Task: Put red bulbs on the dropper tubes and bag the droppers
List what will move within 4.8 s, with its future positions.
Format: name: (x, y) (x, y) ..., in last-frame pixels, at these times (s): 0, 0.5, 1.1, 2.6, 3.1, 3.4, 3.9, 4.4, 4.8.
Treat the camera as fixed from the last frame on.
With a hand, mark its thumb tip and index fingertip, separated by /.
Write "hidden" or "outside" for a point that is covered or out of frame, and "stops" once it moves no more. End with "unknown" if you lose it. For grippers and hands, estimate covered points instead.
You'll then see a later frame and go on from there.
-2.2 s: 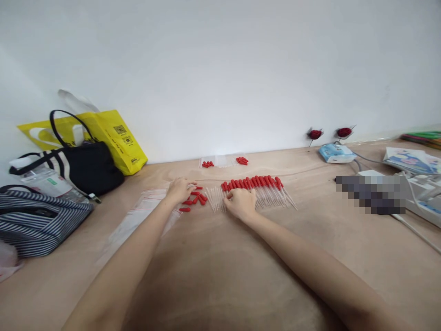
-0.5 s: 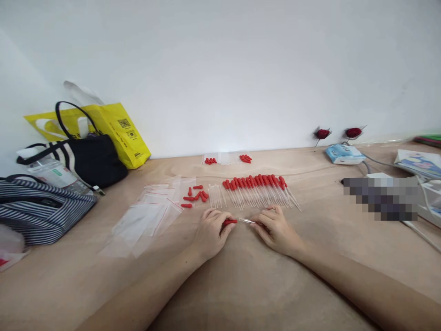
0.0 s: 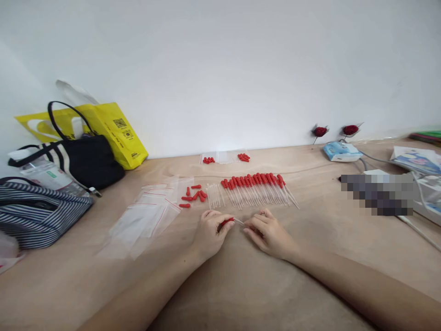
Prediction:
red rubber bulb: (228, 221) (233, 230) (233, 234) (220, 183) stops
clear dropper tube: (241, 222) (246, 229) (244, 233) (224, 193) (225, 194) stops
red rubber bulb: (185, 206) (185, 206) (185, 206) (186, 206) (200, 211) (210, 215) (229, 222) stops
clear dropper tube: hidden hidden hidden hidden hidden (218, 199) (252, 216) (253, 224) (245, 215)
left hand: (232, 222)/(235, 221) (236, 232)/(239, 234) (238, 235)/(240, 238) (191, 207)/(192, 205) (199, 205)/(202, 202) (211, 217)/(218, 217) (216, 226)/(230, 228) (229, 221)/(231, 219) (231, 221)/(233, 220)
right hand: (247, 230)/(246, 232) (253, 227)/(249, 232) (248, 231)/(247, 237) (223, 193)/(224, 194) (222, 194)/(224, 196) (225, 194)/(224, 196) (265, 213)/(268, 216) (258, 225)/(257, 223) (254, 217)/(252, 218)

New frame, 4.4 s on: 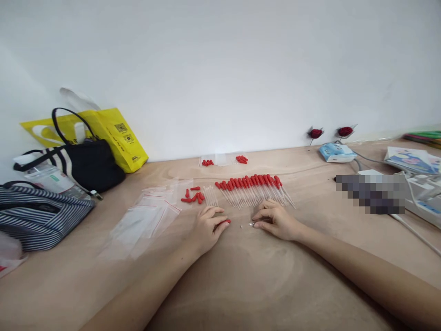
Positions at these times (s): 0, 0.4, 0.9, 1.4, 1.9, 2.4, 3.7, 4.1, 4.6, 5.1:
red rubber bulb: (227, 222) (227, 219) (226, 217) (232, 226) (232, 228) (223, 222) (222, 183) stops
clear dropper tube: (251, 224) (243, 215) (241, 219) (243, 227) (242, 228) (240, 223) (229, 194) (226, 192) hidden hidden
left hand: (227, 221)/(229, 220) (229, 221)/(231, 221) (229, 220)/(232, 219) (234, 227)/(238, 230) (236, 230)/(237, 233) (230, 225)/(231, 216) (197, 201)/(197, 195) (194, 202)/(195, 199) stops
right hand: (256, 225)/(255, 223) (251, 217)/(250, 218) (248, 225)/(242, 223) (251, 228)/(244, 230) (247, 227)/(243, 232) (249, 226)/(247, 226) (232, 198)/(235, 207) (228, 195)/(231, 203) (225, 197)/(231, 205) (215, 197)/(219, 200)

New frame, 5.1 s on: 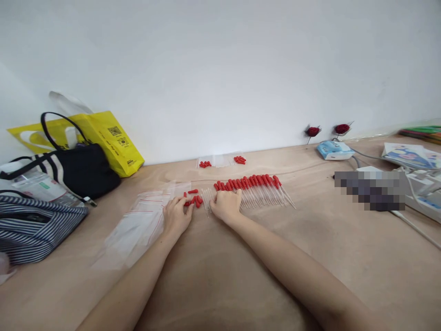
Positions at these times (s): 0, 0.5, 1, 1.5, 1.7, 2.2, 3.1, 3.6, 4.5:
red rubber bulb: (188, 203) (188, 204) (233, 232) (232, 223) (231, 223) (229, 226) (233, 233) (230, 212) (219, 185)
clear dropper tube: (210, 201) (219, 191) (256, 217) (249, 223) (247, 225) (243, 228) (245, 233) (242, 222) (224, 195)
left hand: (192, 204)/(192, 202) (195, 204)/(195, 202) (233, 236)/(232, 222) (234, 226)/(236, 225) (234, 226)/(236, 224) (234, 226)/(236, 227) (239, 236)/(241, 236) (221, 218)/(220, 203) (189, 204)/(187, 200)
right hand: (214, 199)/(218, 202) (224, 196)/(226, 199) (267, 222)/(258, 219) (260, 228)/(253, 229) (257, 230)/(252, 231) (254, 235)/(247, 235) (251, 233)/(247, 236) (248, 227)/(243, 224) (224, 197)/(226, 199)

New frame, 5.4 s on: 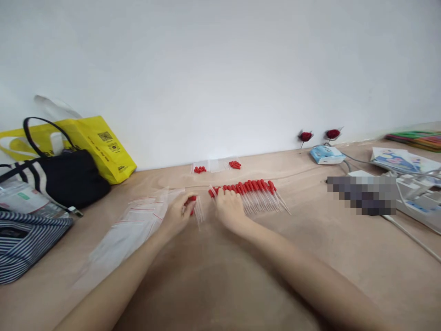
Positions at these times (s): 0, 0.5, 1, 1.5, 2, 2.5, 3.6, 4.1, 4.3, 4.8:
red rubber bulb: (191, 199) (226, 239) (226, 235) (223, 237) (228, 248) (231, 251) (207, 198) stops
clear dropper tube: (214, 192) (250, 226) (244, 231) (237, 237) (242, 245) (242, 248) (211, 208) (211, 209) stops
red rubber bulb: hidden (186, 215) (186, 215) (186, 215) (186, 215) (186, 215) (186, 215) (186, 213) (179, 209) (200, 221)
clear dropper tube: hidden (203, 209) (203, 209) (203, 209) (203, 209) (203, 209) (203, 209) (203, 209) (200, 210) (213, 198)
left hand: (195, 202)/(199, 198) (223, 244)/(227, 235) (228, 237)/(230, 236) (228, 236)/(232, 238) (233, 246)/(235, 250) (236, 249)/(238, 254) (179, 216)/(179, 212) (187, 216)/(182, 217) (181, 213)/(178, 214) (199, 223)/(198, 224)
right hand: (222, 203)/(221, 199) (258, 229)/(252, 229) (253, 235)/(245, 234) (248, 246)/(239, 245) (250, 242)/(245, 246) (246, 244)/(247, 251) (213, 210)/(212, 207) (208, 208)/(209, 208) (204, 206)/(207, 207) (220, 202)/(221, 201)

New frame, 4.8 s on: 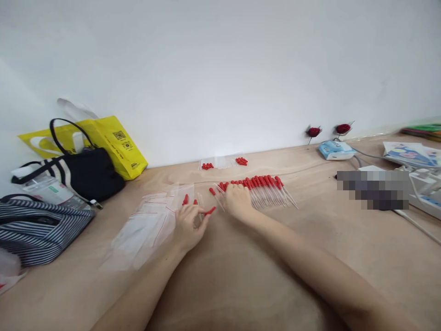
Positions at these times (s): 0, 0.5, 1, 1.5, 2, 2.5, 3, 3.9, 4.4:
red rubber bulb: (210, 211) (232, 228) (232, 224) (231, 222) (231, 223) (233, 232) (233, 238) (234, 233) (224, 219)
clear dropper tube: (221, 191) (255, 215) (248, 224) (245, 226) (245, 224) (245, 232) (247, 235) (246, 232) (240, 224)
left hand: (208, 215)/(207, 216) (235, 232)/(236, 224) (235, 226)/(237, 226) (235, 223)/(236, 223) (235, 225)/(236, 223) (236, 231)/(240, 233) (242, 236)/(244, 237) (238, 235)/(238, 237) (231, 222)/(230, 216)
right hand: (227, 196)/(228, 195) (268, 219)/(256, 215) (259, 229)/(251, 228) (257, 232)/(249, 231) (256, 232)/(249, 230) (258, 233)/(249, 235) (251, 234)/(246, 238) (253, 231)/(248, 234) (250, 230)/(242, 226)

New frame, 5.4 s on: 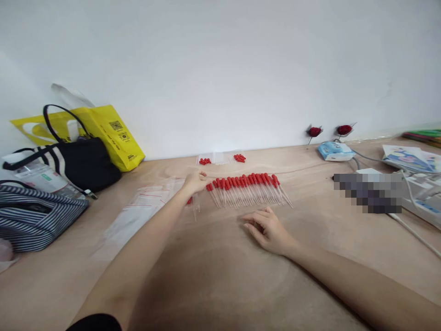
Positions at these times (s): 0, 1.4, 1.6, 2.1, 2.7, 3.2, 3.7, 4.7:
red rubber bulb: hidden (192, 189) (190, 187) (191, 186) (192, 186) (226, 222) (226, 219) (229, 224)
clear dropper tube: (195, 210) (195, 210) (195, 210) (202, 205) (239, 213) (247, 216) (244, 219) (236, 225)
right hand: (247, 226)/(241, 223) (232, 223)/(235, 226) (203, 217)/(212, 217) (204, 213)/(206, 213) (244, 223)/(248, 223) (251, 215)/(254, 218) (251, 221)/(247, 222) (246, 229)/(241, 230)

